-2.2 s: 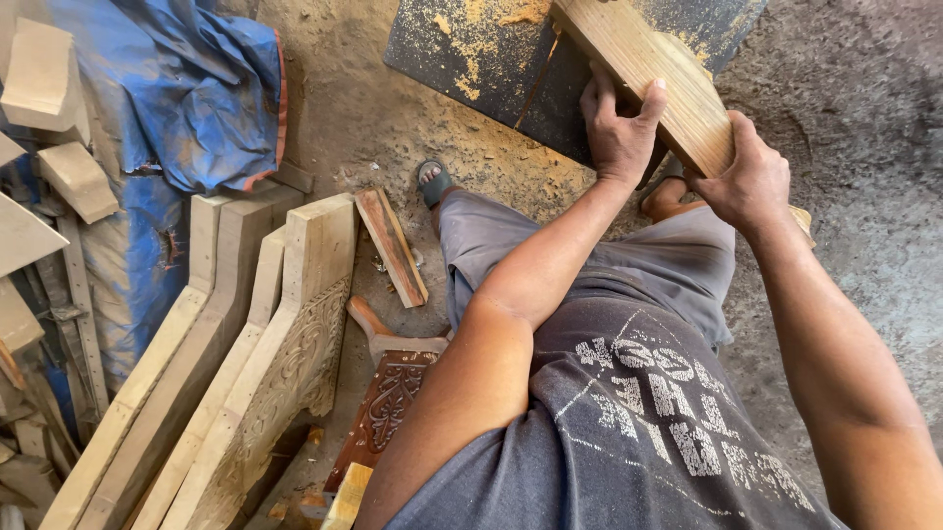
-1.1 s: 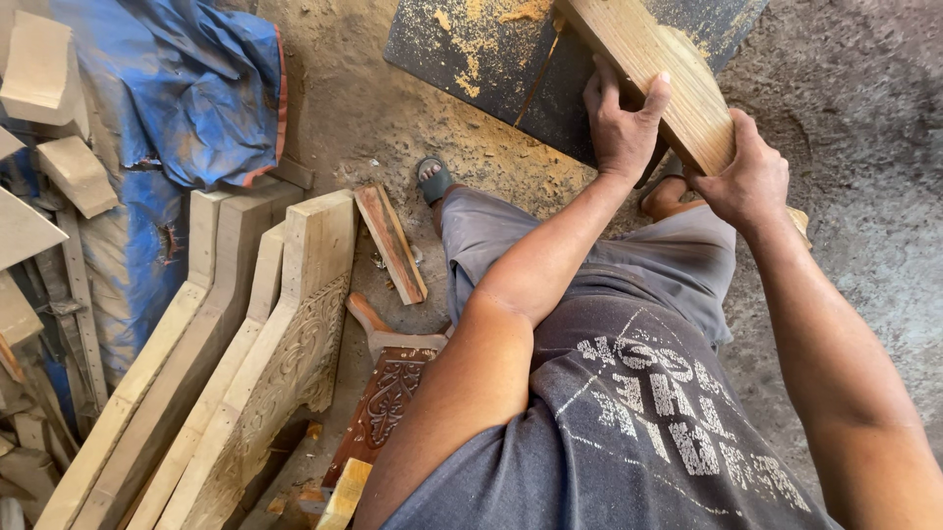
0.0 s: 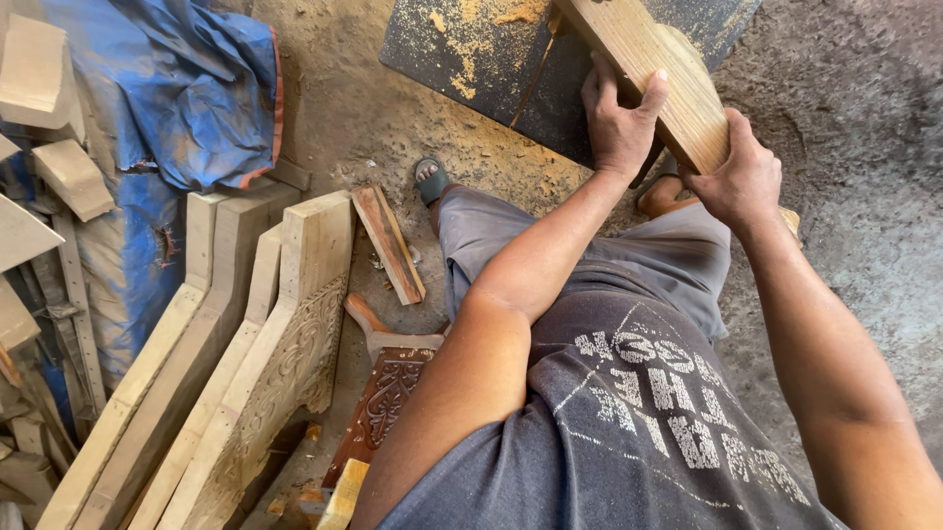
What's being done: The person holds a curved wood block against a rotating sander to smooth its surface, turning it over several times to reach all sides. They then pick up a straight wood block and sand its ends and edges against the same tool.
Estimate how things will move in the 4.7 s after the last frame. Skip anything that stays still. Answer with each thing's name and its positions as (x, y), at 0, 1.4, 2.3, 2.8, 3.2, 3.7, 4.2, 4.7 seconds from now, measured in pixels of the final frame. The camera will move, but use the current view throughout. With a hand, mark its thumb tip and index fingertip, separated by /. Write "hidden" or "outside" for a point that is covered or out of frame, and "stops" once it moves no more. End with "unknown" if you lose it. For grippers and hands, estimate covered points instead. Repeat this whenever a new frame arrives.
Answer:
curved wood block: (673, 91) (703, 109) (684, 98) (662, 98) (574, 159) (531, 180) (500, 166) (489, 151)
left hand: (666, 84)/(594, 54) (693, 69)/(646, 28) outside outside (503, 202)/(517, 195) (476, 196)/(501, 192) (455, 255)/(452, 195) (422, 277)/(395, 191)
right hand: (681, 172)/(726, 109) (674, 164)/(733, 113) (630, 169)/(693, 151) (609, 156)/(670, 150) (635, 174)/(612, 169) (540, 328)/(524, 327) (551, 243)/(544, 230) (495, 145)/(530, 130)

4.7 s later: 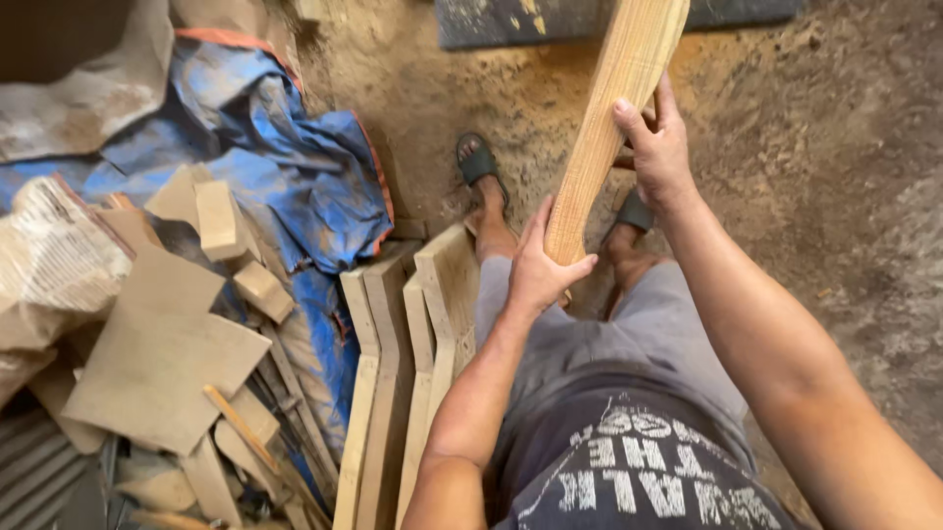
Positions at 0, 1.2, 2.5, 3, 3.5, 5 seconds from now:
curved wood block: (616, 110) (620, 44) (627, 45) (627, 43) (636, 34) (628, 43)
left hand: (599, 263)/(541, 195) (560, 212)/(532, 131) (550, 206)/(528, 122) (554, 201)/(533, 117) (552, 201)/(536, 113) (551, 196)/(535, 109)
right hand: (620, 105)/(656, 57) (650, 30)/outside (653, 30)/outside (660, 26)/outside (671, 24)/outside (674, 26)/outside

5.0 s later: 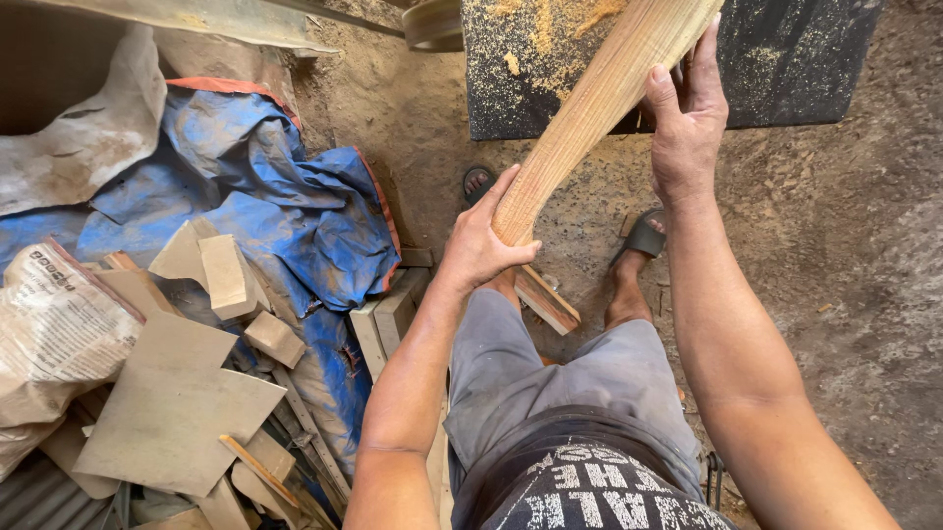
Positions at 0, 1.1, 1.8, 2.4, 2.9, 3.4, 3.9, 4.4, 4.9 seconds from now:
curved wood block: (607, 96) (607, 90) (612, 86) (628, 70) (629, 86) (615, 84) (638, 55) (656, 38) (648, 42)
left hand: (536, 251)/(514, 162) (545, 245)/(517, 158) (556, 245)/(524, 156) (533, 244)/(497, 192) (536, 254)/(505, 206) (540, 251)/(508, 203) (556, 240)/(515, 193) (565, 241)/(524, 187) (565, 237)/(522, 184)
right hand: (654, 77)/(710, 20) (654, 67)/(706, 6) (664, 56)/outside (657, 70)/outside (656, 90)/outside (651, 74)/outside (669, 47)/outside (692, 37)/outside (684, 28)/outside

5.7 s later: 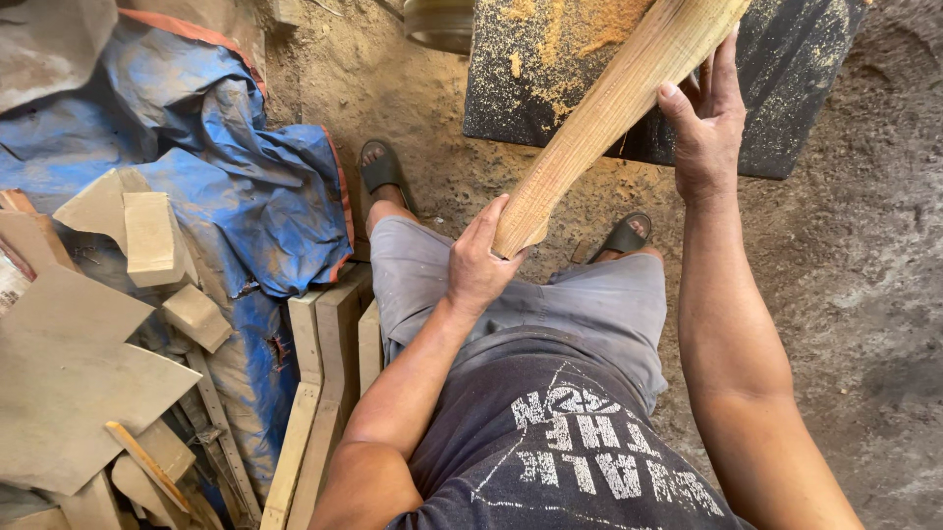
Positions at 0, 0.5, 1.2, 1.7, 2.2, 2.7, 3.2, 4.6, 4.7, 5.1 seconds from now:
right hand: (660, 94)/(726, 26) (657, 91)/(724, 26) (659, 87)/(726, 20) (660, 88)/(727, 19) (661, 88)/(728, 17) (662, 85)/(729, 15) (659, 84)/(725, 13) (663, 78)/(728, 5) stops

